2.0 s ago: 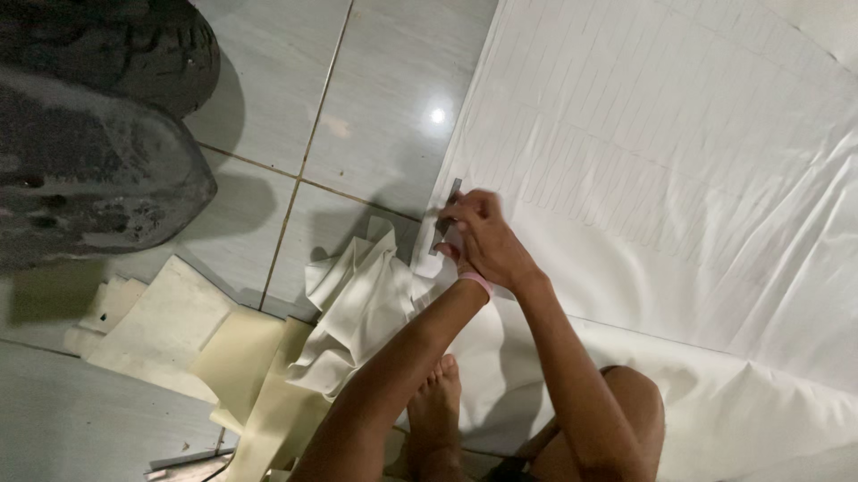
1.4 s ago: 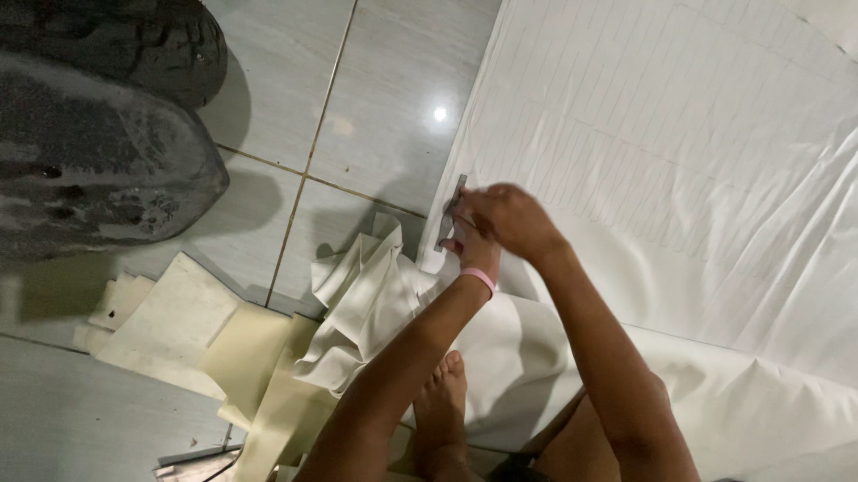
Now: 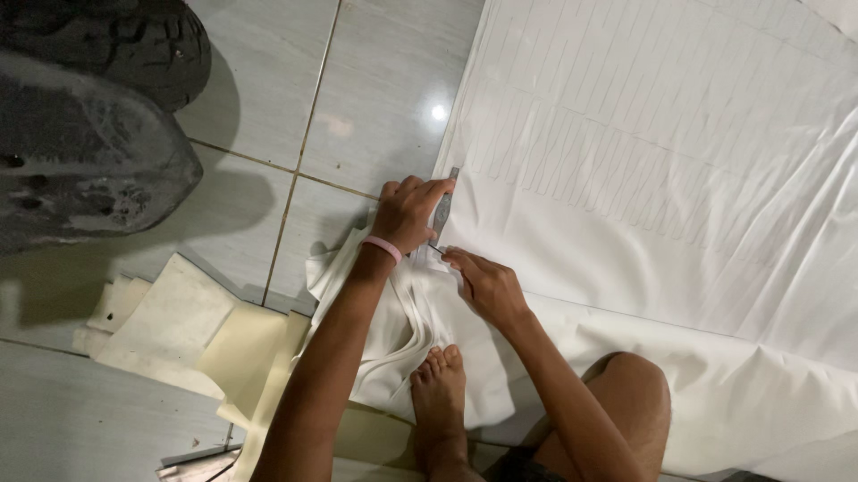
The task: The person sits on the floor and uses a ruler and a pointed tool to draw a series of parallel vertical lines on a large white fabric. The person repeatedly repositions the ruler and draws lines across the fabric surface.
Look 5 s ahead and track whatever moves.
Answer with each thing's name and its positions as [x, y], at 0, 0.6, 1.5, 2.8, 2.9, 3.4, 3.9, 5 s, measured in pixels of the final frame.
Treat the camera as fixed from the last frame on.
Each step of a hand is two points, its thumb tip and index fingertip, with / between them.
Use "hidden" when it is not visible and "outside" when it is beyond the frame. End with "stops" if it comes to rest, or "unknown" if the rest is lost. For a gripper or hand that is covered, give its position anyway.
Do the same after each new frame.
thin pointed marking pen: [441, 252] [456, 224] [502, 224] [453, 235] [452, 236] [482, 173] hidden [468, 220]
left hand: [435, 233]/[451, 186] [435, 233]/[451, 184] [445, 243]/[469, 192] [473, 222]/[492, 184] [467, 223]/[486, 186] [480, 217]/[484, 189] [447, 238]/[465, 194] [445, 240]/[463, 192]
right hand: [462, 270]/[449, 257] [472, 240]/[461, 229] [533, 240]/[519, 230] [456, 235]/[460, 237] [450, 236]/[453, 238] [495, 183]/[486, 173] [480, 238]/[467, 217] [484, 234]/[475, 223]

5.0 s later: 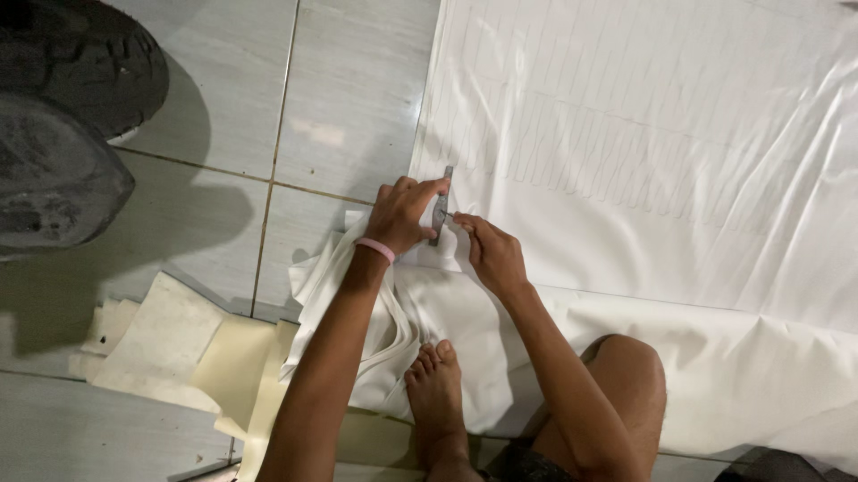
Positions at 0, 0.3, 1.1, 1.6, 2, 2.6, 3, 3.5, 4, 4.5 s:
flat gray ruler template: [441, 206] [455, 213] [456, 209] [462, 193] [458, 208] [459, 194] [456, 213] [456, 212] [456, 208] [467, 215]
thin pointed marking pen: [453, 216] [491, 222] [502, 234] [518, 196] [453, 231] [476, 176] [480, 174] [453, 257] [467, 221] [500, 220]
left hand: [434, 238]/[446, 188] [446, 247]/[462, 197] [448, 243]/[465, 188] [470, 205]/[481, 177] [456, 228]/[476, 186] [466, 213]/[473, 190] [448, 227]/[462, 194] [447, 238]/[461, 190] [448, 235]/[462, 188] [457, 247]/[473, 197]
right hand: [470, 228]/[460, 218] [518, 235]/[507, 226] [531, 246]/[520, 237] [541, 213]/[529, 204] [455, 240]/[453, 242] [492, 183]/[483, 176] [496, 184]/[488, 175] [468, 276]/[457, 270] [487, 229]/[477, 222] [525, 231]/[513, 223]

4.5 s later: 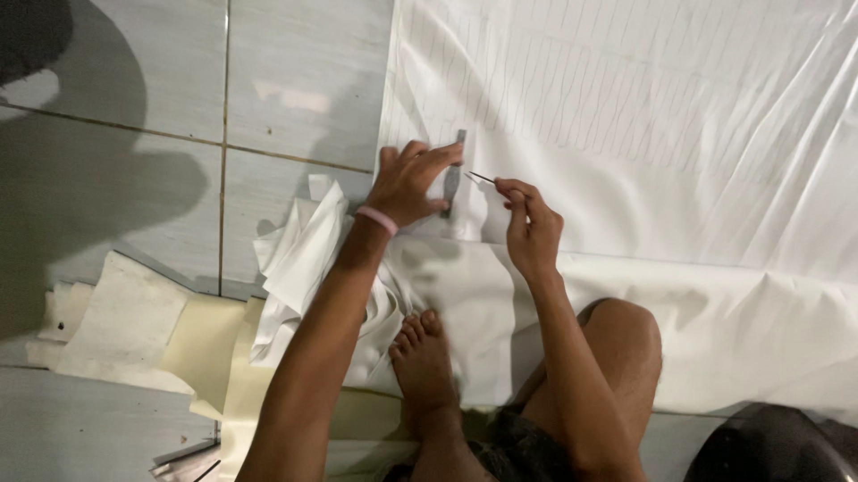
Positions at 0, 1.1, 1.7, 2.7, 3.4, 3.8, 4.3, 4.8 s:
flat gray ruler template: [453, 175] [459, 172] [459, 169] [458, 173] [456, 173] [474, 176] stops
thin pointed marking pen: [488, 179] [517, 170] hidden [459, 223] [469, 180] [508, 189] [513, 191] hidden
left hand: [443, 211]/[459, 155] [458, 189]/[468, 145] [450, 194]/[479, 149] [453, 201]/[466, 146] [449, 207]/[460, 148] [466, 212]/[479, 163] [464, 215]/[478, 163] [485, 197]/[504, 159]
right hand: [515, 190]/[502, 183] [537, 182]/[525, 173] [470, 195]/[464, 192] [480, 240]/[468, 235] [493, 192]/[483, 183] [533, 200]/[524, 193] [535, 202]/[528, 195] [492, 195]/[483, 202]

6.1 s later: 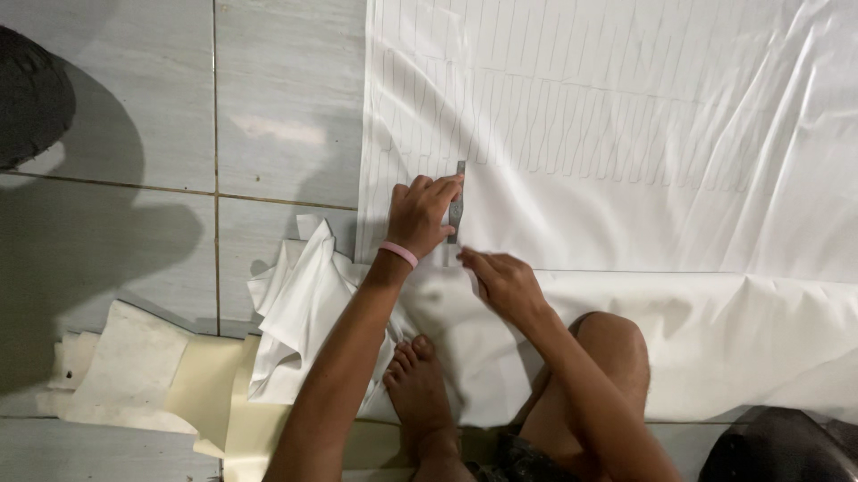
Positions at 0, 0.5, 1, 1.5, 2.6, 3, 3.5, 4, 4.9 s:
flat gray ruler template: [457, 205] [456, 203] [456, 202] [471, 205] [476, 183] [473, 201] stops
thin pointed marking pen: [461, 249] [474, 226] [468, 208] [508, 220] [520, 186] [506, 175] [488, 161] [486, 181] [483, 215]
left hand: [453, 231]/[457, 195] [453, 231]/[459, 185] [450, 230]/[457, 179] [466, 238]/[475, 188] [470, 210]/[486, 185] [493, 218]/[487, 179] [487, 214]/[496, 176] [469, 227]/[477, 185] [466, 233]/[472, 187]
right hand: [477, 264]/[465, 250] [493, 235]/[479, 226] [487, 213]/[477, 205] [535, 230]/[524, 222] [543, 197]/[531, 191] [470, 231]/[468, 233] [495, 173]/[495, 163] [495, 238]/[485, 220] [500, 223]/[491, 216]

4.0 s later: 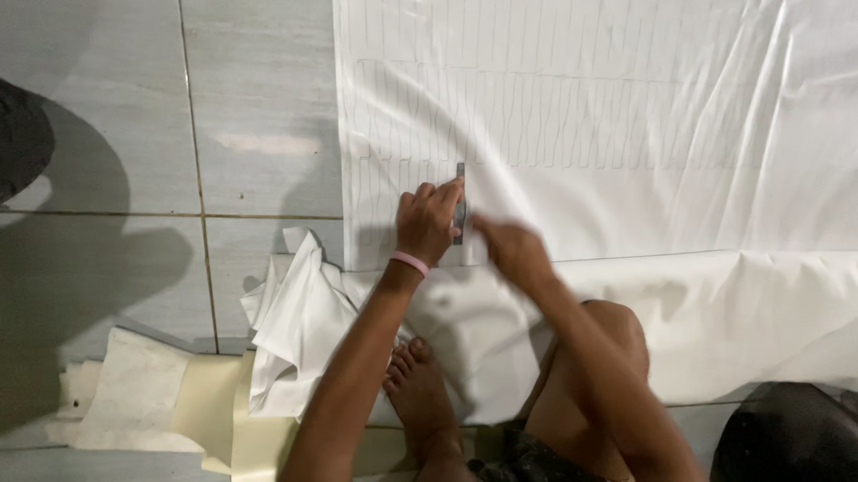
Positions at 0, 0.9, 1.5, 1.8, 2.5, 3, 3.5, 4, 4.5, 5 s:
flat gray ruler template: [460, 206] [459, 204] [474, 206] [474, 206] [476, 207] [476, 198] [478, 203] stops
thin pointed marking pen: [472, 179] [472, 213] [504, 220] [503, 220] [506, 220] [507, 179] [500, 174] [492, 168] [485, 163] [484, 241]
left hand: [461, 226]/[464, 183] [458, 232]/[460, 186] [472, 238]/[476, 185] [473, 238]/[477, 184] [474, 240]/[477, 198] [496, 217]/[499, 184] [484, 216]/[492, 175] [476, 225]/[499, 193] [492, 213]/[492, 187] [475, 228]/[475, 198]
right hand: [487, 235]/[476, 218] [489, 220]/[480, 213] [532, 229]/[521, 224] [529, 228]/[519, 222] [532, 226]/[522, 221] [523, 189]/[511, 184] [489, 226]/[485, 229] [492, 213]/[485, 212] [501, 168]/[494, 163] [499, 262]/[485, 241]

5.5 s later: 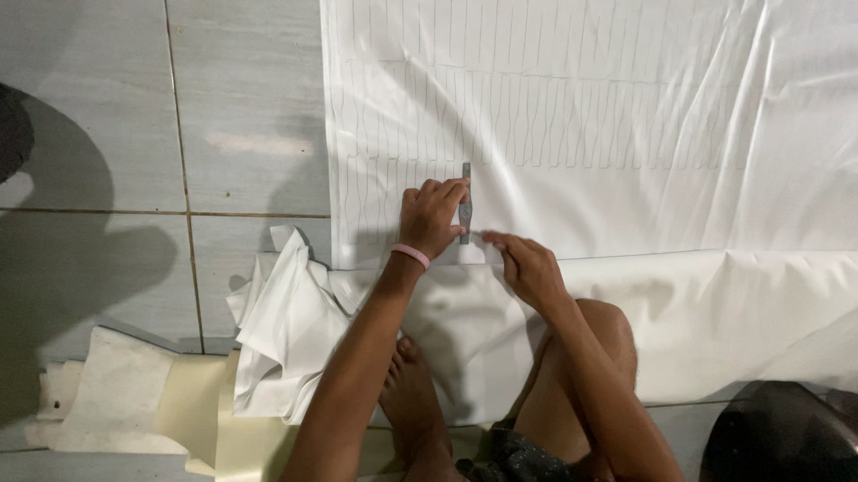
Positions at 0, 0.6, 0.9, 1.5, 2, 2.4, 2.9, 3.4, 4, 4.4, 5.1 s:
flat gray ruler template: [465, 206] [471, 203] [506, 207] [497, 210] [481, 212] [472, 212] [473, 211] [476, 190] [477, 211] stops
thin pointed marking pen: [481, 236] [504, 215] [652, 267] [622, 232] [524, 213] [546, 227] [546, 227] [529, 207] [507, 182] [491, 163] [483, 260]
left hand: [464, 230]/[465, 196] [472, 234]/[474, 191] [502, 237]/[507, 200] [476, 236]/[460, 227] [468, 219]/[455, 208] [474, 249]/[469, 193] [473, 247]/[471, 193] [482, 208]/[475, 184] [503, 256]/[507, 239] [472, 234]/[494, 200] [470, 240]/[474, 203]
right hand: [500, 245]/[487, 234] [528, 234]/[514, 216] [678, 292]/[666, 272] [616, 257]/[619, 229] [479, 252]/[486, 201] [472, 251]/[476, 203] [476, 245]/[476, 202] [493, 218]/[507, 180] [498, 247]/[484, 245] [511, 173]/[497, 165] [505, 274]/[485, 263]

